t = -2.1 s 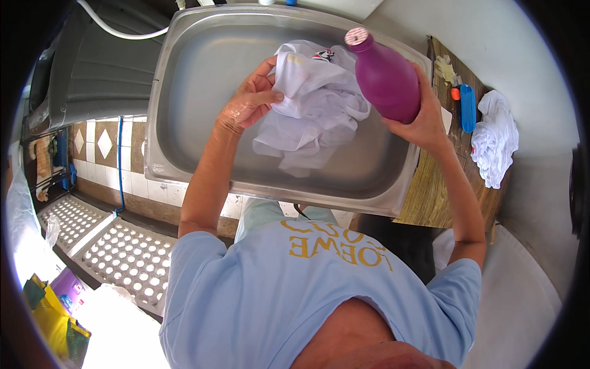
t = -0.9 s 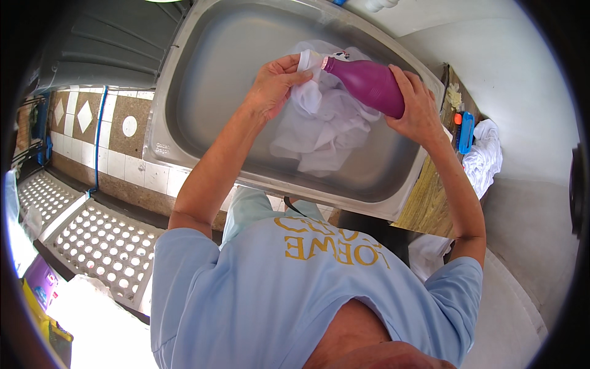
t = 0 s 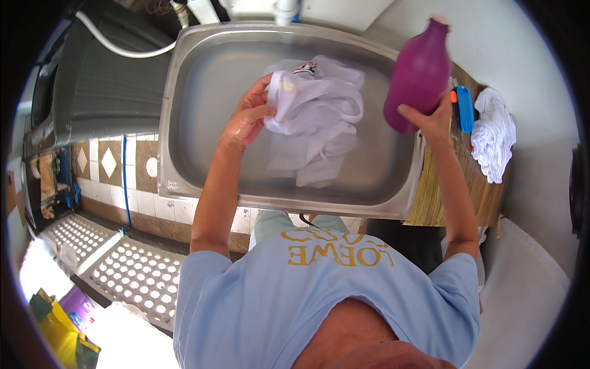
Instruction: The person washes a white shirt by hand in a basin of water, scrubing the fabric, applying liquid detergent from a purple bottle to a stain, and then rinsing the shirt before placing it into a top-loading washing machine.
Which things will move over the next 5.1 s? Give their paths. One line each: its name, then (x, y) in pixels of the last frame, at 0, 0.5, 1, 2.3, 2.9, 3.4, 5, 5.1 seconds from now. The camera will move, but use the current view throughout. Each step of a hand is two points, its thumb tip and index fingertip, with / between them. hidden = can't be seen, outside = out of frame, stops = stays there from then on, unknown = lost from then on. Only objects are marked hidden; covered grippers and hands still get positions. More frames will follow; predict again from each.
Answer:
purple detergent bottle: (419, 78) (507, 82) (497, 84) stops
white shirt with navy and red logo: (315, 113) (299, 102) (289, 100) (292, 91) (317, 91) (315, 231) stops
white shirt with Dickies logo: (493, 134) (493, 134) (493, 134) (493, 134) (489, 136) (523, 161) (418, 310) (416, 307)
left hand: (274, 111)/(282, 77) (169, 91)/(172, 58) (172, 94)/(173, 61) (211, 102)/(214, 81) (304, 123)/(315, 116) (374, 117)/(378, 116) (511, 273)/(513, 266) (510, 271)/(511, 263)
right hand: (403, 105)/(431, 69) (485, 72)/(509, 80) (477, 74)/(500, 84) (278, 127)/(275, 124) (499, 129)/(503, 125) (559, 177)/(560, 171) (424, 360)/(429, 355) (421, 357)/(427, 352)

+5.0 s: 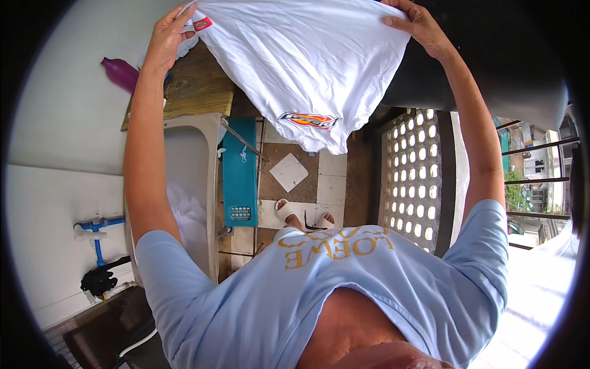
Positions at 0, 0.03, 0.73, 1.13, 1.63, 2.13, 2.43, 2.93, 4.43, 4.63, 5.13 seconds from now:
white shirt with Dickies logo: (304, 65) (305, 67) (303, 89) (305, 98) (297, 76) (291, 87) (291, 93) (297, 97) (314, 124) (316, 129) (315, 140)
left hand: (189, 10)/(196, 4) (191, 11)/(197, 6) (203, 15)/(207, 16) (203, 21)/(207, 22) (194, 45)/(201, 40) (153, 56)/(156, 55) (154, 56)/(157, 55) (169, 50)/(173, 48) (313, 119)/(317, 120) (320, 127)/(324, 129) (315, 135)/(320, 134)
right hand: (382, 19)/(380, 13) (382, 25)/(380, 18) (370, 42)/(384, 50) (369, 38)/(375, 44) (368, 43)/(368, 40) (366, 64)/(364, 68) (366, 71)/(359, 71) (372, 73)/(363, 71) (338, 110)/(321, 88) (337, 115)/(319, 90) (334, 132)/(330, 122)

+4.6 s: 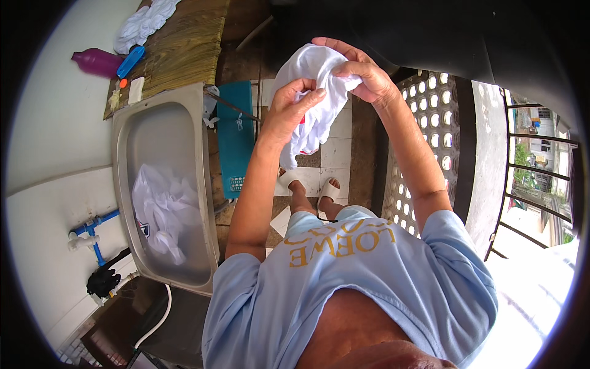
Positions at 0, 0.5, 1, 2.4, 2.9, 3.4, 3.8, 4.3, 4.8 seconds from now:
white shirt with Dickies logo: (313, 92) (313, 108) (315, 99) (273, 71) (211, 47) (182, 57) (236, 92) (324, 113) (321, 93)
left hand: (319, 90)/(323, 92) (312, 99)/(319, 98) (321, 97)/(325, 98) outside unknown
right hand: (340, 74)/(315, 45) (336, 95)/(331, 82) (335, 99)/(335, 91) (313, 114)/(314, 94) (335, 40)/(335, 29) (322, 85)/(295, 92) (351, 80)/(301, 94) (384, 50)/(329, 78) (361, 64)/(343, 79)

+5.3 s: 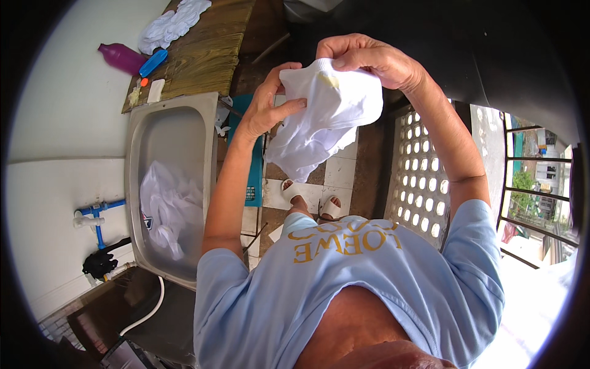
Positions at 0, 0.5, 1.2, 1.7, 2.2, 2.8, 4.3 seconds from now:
white shirt with Dickies logo: (323, 113) (323, 114) (317, 117) (326, 118) (333, 123) (325, 134) (173, 59)
left hand: (303, 102)/(299, 73) (294, 97)/(298, 98) (304, 105)/(314, 97) (311, 110)/(322, 100) (315, 118)/(321, 111) (315, 125)/(322, 119) unknown
right hand: (337, 69)/(323, 75) (339, 79)/(337, 87) (347, 94)/(324, 88) (354, 101)/(327, 86) (355, 106)/(337, 94) (352, 119)/(333, 107) (300, 8)/outside

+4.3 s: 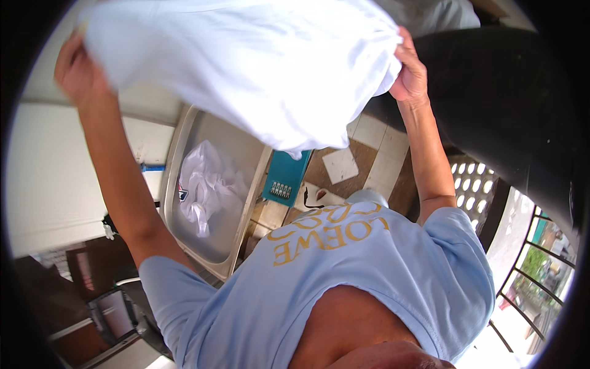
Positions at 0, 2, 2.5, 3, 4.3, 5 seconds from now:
purple detergent bottle: (199, 33) (199, 33) (199, 33) (199, 33) (195, 30) (173, 153)
white shirt with Dickies logo: (267, 65) (174, 146) (244, 148) (249, 149) (232, 142) (224, 156)
left hand: (88, 25)/(106, 8) (101, 129)/(98, 121) (206, 147)/(206, 145) (214, 148)/(214, 146) (213, 151)/(204, 148) (207, 190)/(202, 186)
right hand: (400, 54)/(390, 32) (194, 101)/(178, 88) (216, 140)/(207, 135) (224, 142)/(213, 139) (202, 42)/(199, 21) (194, 134)/(165, 140)

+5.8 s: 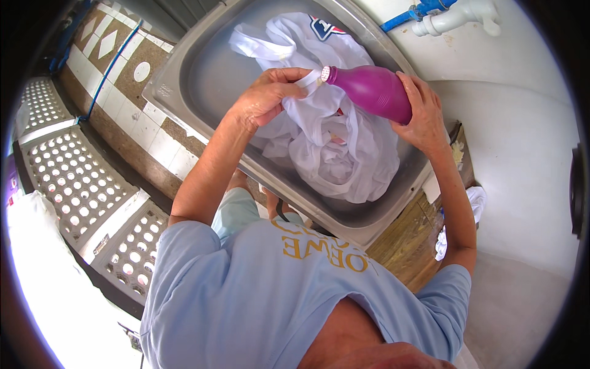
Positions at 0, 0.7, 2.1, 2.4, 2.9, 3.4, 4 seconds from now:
purple detergent bottle: (375, 91) (375, 91) (493, 184) stops
white shirt with Dickies logo: (341, 143) (340, 144) (348, 145) (357, 153) (346, 133) (345, 89) (300, 87)
left hand: (305, 93)/(319, 77) (309, 94)/(323, 79) (306, 110)/(319, 85) (325, 117)/(341, 90) (318, 67)/(356, 69) outside (271, 7)/(300, 3)
right hand: (399, 115)/(399, 73) (405, 115)/(400, 72) (479, 173)/(494, 183) (483, 184)/(497, 191) (383, 74)/(358, 74) (393, 50)/(372, 42) (337, 40)/(321, 35)

